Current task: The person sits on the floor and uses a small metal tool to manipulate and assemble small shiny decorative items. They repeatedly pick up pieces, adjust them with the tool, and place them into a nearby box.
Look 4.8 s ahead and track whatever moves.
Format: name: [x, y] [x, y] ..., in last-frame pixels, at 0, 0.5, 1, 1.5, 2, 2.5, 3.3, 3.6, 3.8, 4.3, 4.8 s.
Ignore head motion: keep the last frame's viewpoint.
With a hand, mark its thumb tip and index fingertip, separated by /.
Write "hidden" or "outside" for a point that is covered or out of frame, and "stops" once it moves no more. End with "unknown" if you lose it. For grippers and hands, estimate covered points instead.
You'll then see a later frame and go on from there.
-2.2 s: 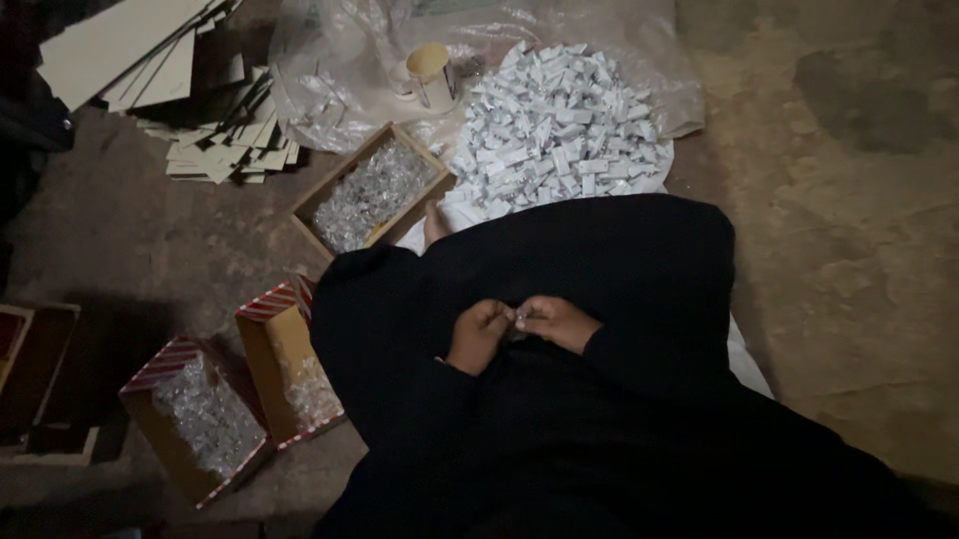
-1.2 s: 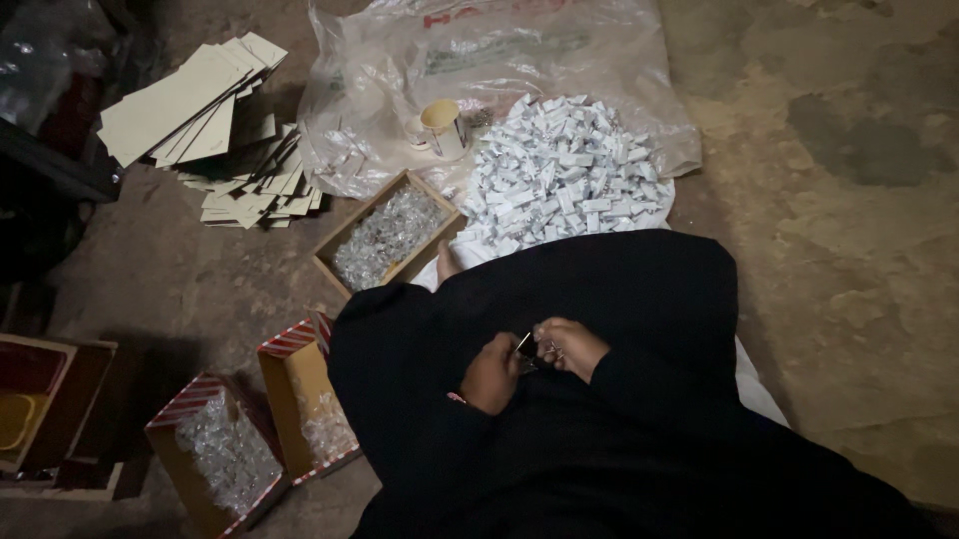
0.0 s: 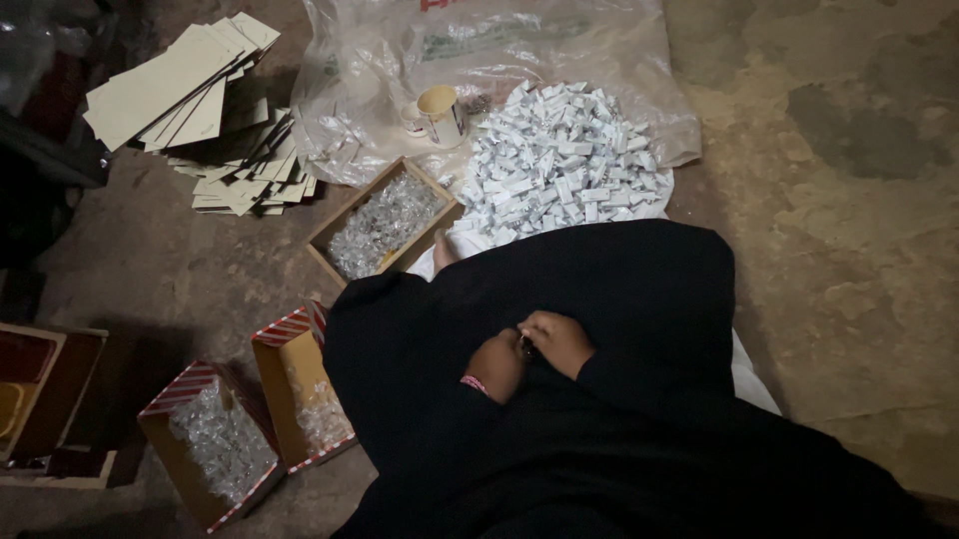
right hand: [528, 330]/[522, 331] [524, 330]/[521, 316] [521, 336]/[525, 347] [527, 345]/[526, 348] [532, 350]/[528, 353] [527, 335]/[523, 345] [528, 334]/[524, 336] [526, 339]/[524, 342] [523, 345]/[523, 349] [525, 344]/[522, 345] [524, 336]/[518, 338]

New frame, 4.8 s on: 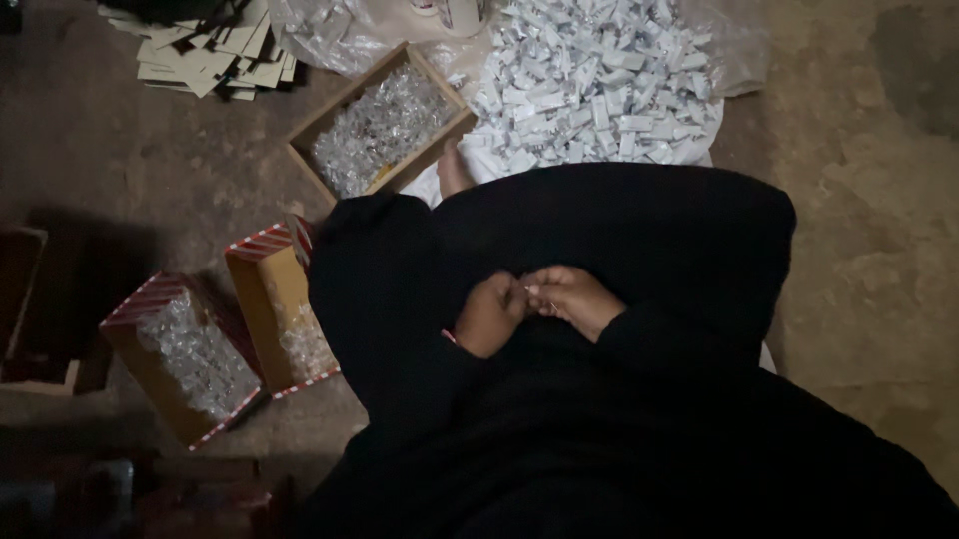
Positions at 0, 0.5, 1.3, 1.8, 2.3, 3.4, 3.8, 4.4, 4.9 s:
thin metal tool: [523, 284] [517, 285] [511, 287] [510, 290] [510, 292] [549, 325] hidden hidden hidden
small shiny decorative piece: [533, 295] [525, 297] [513, 294] [524, 292] [518, 298] [564, 44] hidden hidden hidden
left hand: [523, 292]/[519, 298] [520, 297]/[519, 294] [511, 288]/[511, 292] [512, 288]/[509, 291] [508, 298]/[506, 298] [516, 317]/[518, 316] [500, 292]/[503, 291] [506, 303]/[514, 302] [487, 305]/[499, 301]
right hand: [533, 287]/[525, 288] [527, 297]/[522, 301] [522, 288]/[515, 298] [525, 285]/[518, 290] [518, 294]/[512, 300] [571, 13]/[560, 21] outside [560, 3]/[555, 5] [548, 243]/[536, 231]

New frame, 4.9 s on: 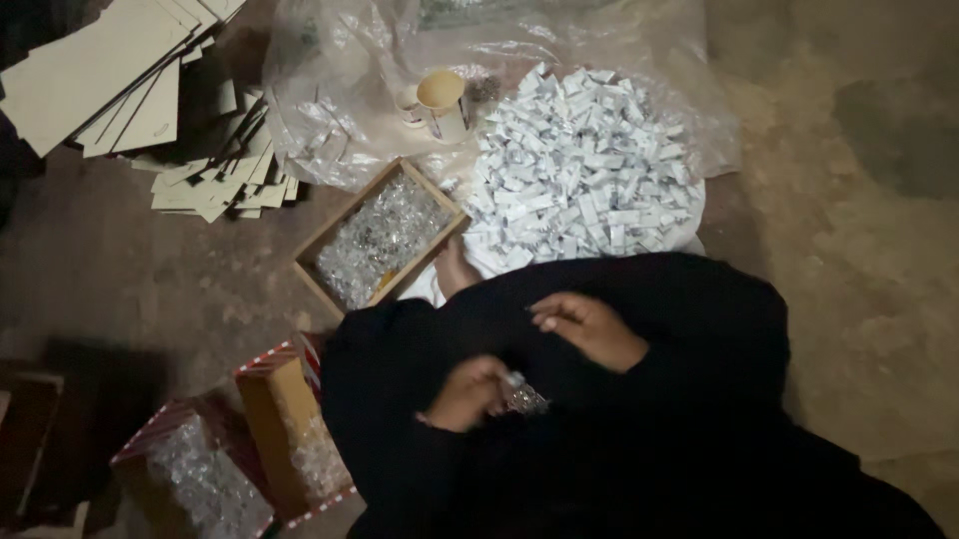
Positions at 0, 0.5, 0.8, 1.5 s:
thin metal tool: hidden hidden [268, 380] [452, 367]
left hand: [494, 382]/[506, 378] [277, 356]/[285, 362] [277, 391]/[273, 389] [439, 379]/[433, 390]
right hand: [548, 323]/[536, 310] [532, 366]/[524, 357] [547, 360]/[538, 354] [525, 452]/[497, 440]

